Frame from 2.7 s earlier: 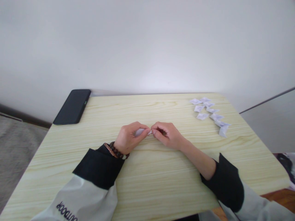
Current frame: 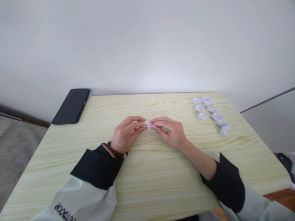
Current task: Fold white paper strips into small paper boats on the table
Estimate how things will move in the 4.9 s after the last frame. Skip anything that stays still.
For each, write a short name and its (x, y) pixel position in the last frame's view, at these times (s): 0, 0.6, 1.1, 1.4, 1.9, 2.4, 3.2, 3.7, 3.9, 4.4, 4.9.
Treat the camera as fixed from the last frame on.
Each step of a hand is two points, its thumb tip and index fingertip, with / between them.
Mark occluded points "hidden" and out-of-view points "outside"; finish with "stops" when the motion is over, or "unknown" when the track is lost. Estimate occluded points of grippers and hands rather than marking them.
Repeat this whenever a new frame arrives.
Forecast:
left hand: (145, 127)/(147, 128) (144, 125)/(144, 120) (143, 125)/(142, 124) (144, 125)/(142, 122) (143, 125)/(144, 124) (142, 130)/(148, 128) (145, 124)/(146, 130) (147, 128)/(144, 129) (145, 125)/(142, 126) (146, 127)/(143, 127) (146, 126)/(146, 125)
right hand: (154, 128)/(152, 128) (154, 127)/(151, 127) (153, 127)/(152, 127) (153, 126)/(152, 127) (154, 126)/(152, 125) (156, 123)/(154, 122) (154, 127)/(150, 126) (152, 127)/(149, 125) (156, 122)/(152, 119) (156, 123)/(153, 126) (156, 123)/(152, 125)

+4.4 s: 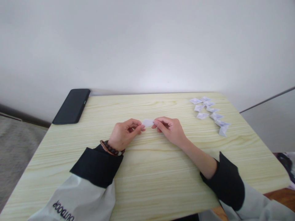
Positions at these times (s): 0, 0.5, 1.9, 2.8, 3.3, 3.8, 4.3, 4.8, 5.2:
left hand: (145, 126)/(142, 127) (145, 126)/(145, 125) (145, 128)/(141, 139) (143, 123)/(143, 127) (146, 127)/(145, 128) (146, 126)/(145, 128) (144, 124)/(144, 135) (144, 126)/(144, 137) (144, 128)/(141, 141)
right hand: (155, 122)/(152, 125) (155, 123)/(151, 125) (151, 129)/(157, 137) (154, 126)/(156, 135) (152, 129)/(157, 136) (151, 129)/(157, 137) (152, 127)/(152, 133) (151, 128)/(155, 136) (150, 131)/(156, 139)

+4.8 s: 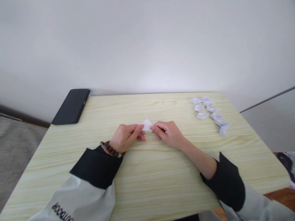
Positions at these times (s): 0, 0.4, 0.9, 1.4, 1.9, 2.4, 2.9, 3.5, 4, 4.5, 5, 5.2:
folded white paper: (147, 125) (147, 128) (146, 126) (147, 127) (146, 128) (147, 128) (146, 127) (148, 127) (149, 130) (149, 132) (149, 130) (147, 130)
left hand: (145, 126)/(145, 138) (145, 128)/(142, 142) (149, 131)/(146, 119) (150, 133)/(150, 120) (149, 133)/(147, 124) (150, 132)/(145, 125) (148, 133)/(145, 125) (146, 131)/(147, 123) (147, 132)/(149, 129) (146, 131)/(148, 130) (148, 132)/(149, 124) (145, 131)/(148, 122)
right hand: (151, 129)/(155, 136) (150, 131)/(156, 139) (153, 126)/(158, 138) (152, 129)/(158, 139) (152, 134)/(154, 135) (153, 130)/(152, 130) (151, 129)/(150, 130) (153, 129)/(154, 132) (148, 132)/(154, 136) (149, 131)/(153, 131) stops

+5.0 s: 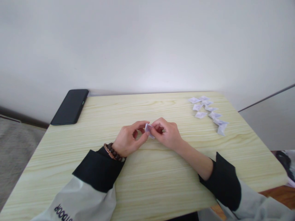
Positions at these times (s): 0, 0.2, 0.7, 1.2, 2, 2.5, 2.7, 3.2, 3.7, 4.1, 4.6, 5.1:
left hand: (148, 133)/(149, 124) (145, 131)/(147, 123) (147, 132)/(148, 120) (146, 123)/(146, 124) (149, 126)/(147, 124) (151, 129)/(149, 131) (153, 134)/(152, 136) (153, 133)/(152, 134) (151, 130)/(148, 129) (148, 128)/(147, 130) (146, 124)/(147, 126) (151, 129)/(148, 127)
right hand: (150, 130)/(152, 130) (151, 130)/(151, 130) (154, 128)/(149, 129) (153, 131)/(147, 132) (149, 128)/(152, 136) (150, 128)/(151, 133) (150, 128)/(150, 133) (150, 126)/(152, 131) (151, 126)/(151, 130) (149, 132)/(151, 137) (150, 128)/(155, 136) (152, 126)/(155, 134)

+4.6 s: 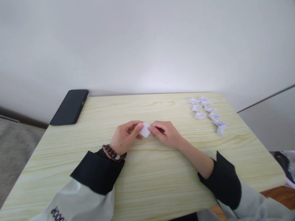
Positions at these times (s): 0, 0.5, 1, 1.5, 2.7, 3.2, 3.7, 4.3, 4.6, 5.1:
left hand: (145, 125)/(146, 126) (150, 130)/(147, 128) (149, 137)/(144, 119) (145, 135)/(146, 132) (146, 132)/(145, 131) (144, 130)/(144, 127) (145, 129)/(145, 125) (145, 131)/(145, 126) (144, 130)/(144, 129) (147, 128)/(144, 123)
right hand: (149, 129)/(154, 136) (151, 126)/(154, 135) (149, 129)/(154, 135) (151, 136)/(147, 131) (149, 130)/(152, 132) (149, 128)/(153, 129) (149, 128)/(153, 130) (149, 129)/(152, 129) (150, 130)/(152, 129) (151, 128)/(153, 131)

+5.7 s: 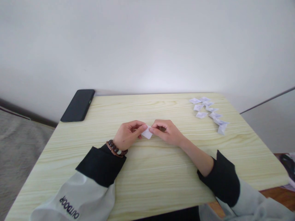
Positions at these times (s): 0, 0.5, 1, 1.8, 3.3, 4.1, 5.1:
folded white paper: (147, 132) (147, 127) (148, 125) (149, 132) (146, 125) stops
left hand: (149, 127)/(148, 129) (149, 125)/(147, 126) (147, 123)/(146, 125) (149, 129)/(147, 136) (148, 128)/(145, 127) (149, 128)/(147, 131) (147, 128)/(146, 127)
right hand: (150, 129)/(153, 135) (151, 126)/(155, 134) (153, 123)/(156, 133) (150, 126)/(150, 130) (149, 133)/(153, 137) (149, 132)/(155, 138) (152, 127)/(150, 127)

